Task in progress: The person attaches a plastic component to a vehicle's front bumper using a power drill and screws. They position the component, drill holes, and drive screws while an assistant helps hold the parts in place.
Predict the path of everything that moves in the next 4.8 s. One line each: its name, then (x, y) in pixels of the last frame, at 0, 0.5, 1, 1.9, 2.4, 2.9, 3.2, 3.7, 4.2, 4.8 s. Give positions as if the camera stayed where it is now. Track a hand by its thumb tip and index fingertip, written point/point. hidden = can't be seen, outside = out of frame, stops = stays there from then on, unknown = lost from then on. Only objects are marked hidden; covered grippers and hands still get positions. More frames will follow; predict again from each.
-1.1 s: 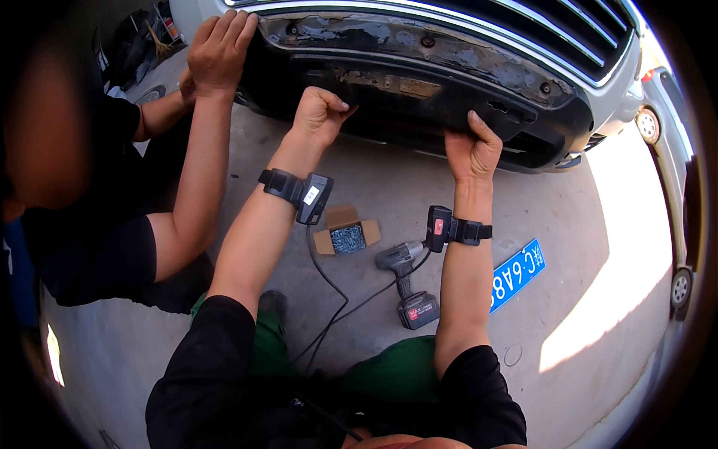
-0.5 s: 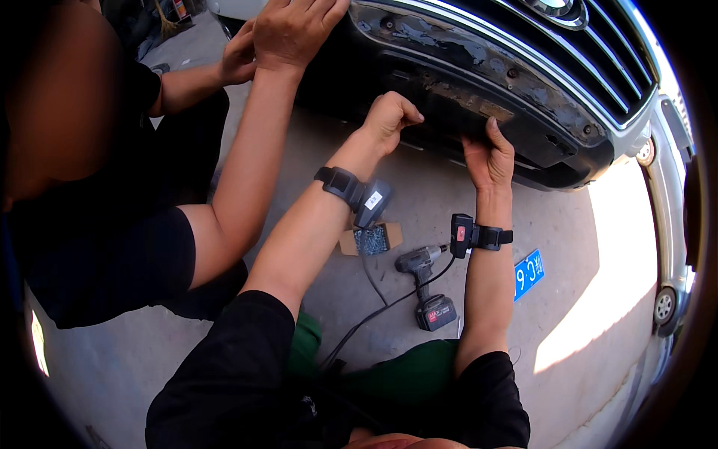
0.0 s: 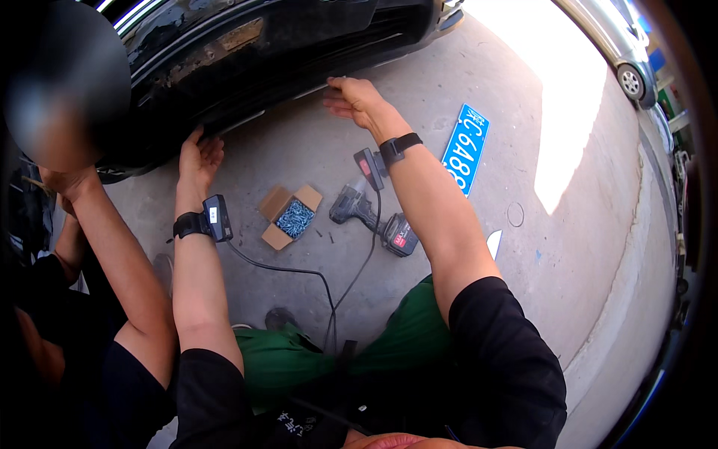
left hand: (200, 127)/(211, 135) (298, 96)/(277, 92) (291, 88)/(275, 81) (312, 97)/(299, 100) (287, 201)/(280, 201) (285, 219)/(287, 217) (279, 207)/(274, 207) (270, 191)/(272, 189) (263, 182)/(266, 185) (253, 181)/(255, 183)
right hand: (325, 80)/(325, 85) (360, 64)/(376, 64) (352, 58)/(368, 63) (431, 60)/(420, 58) (383, 88)/(378, 92) (349, 105)/(344, 108) (314, 178)/(308, 176) (315, 213)/(304, 213) (319, 212)/(311, 214) (317, 212)/(308, 205)

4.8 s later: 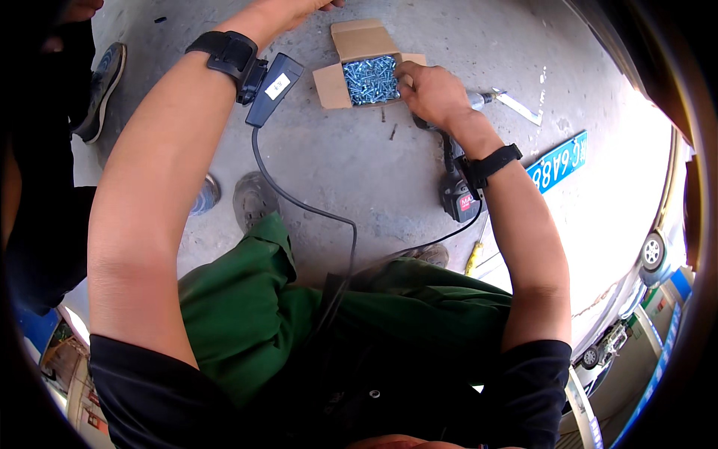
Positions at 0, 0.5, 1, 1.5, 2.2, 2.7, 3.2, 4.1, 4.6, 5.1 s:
small metal screws: hidden hidden (318, 7) hidden hidden hidden hidden outside outside hidden
left hand: outside outside outside (443, 235)/(441, 229) outside outside outside outside outside outside
right hand: (403, 88)/(396, 69) (397, 90)/(394, 77) (366, 79)/(371, 68) (368, 75)/(372, 66) outside outside outside outside outside outside

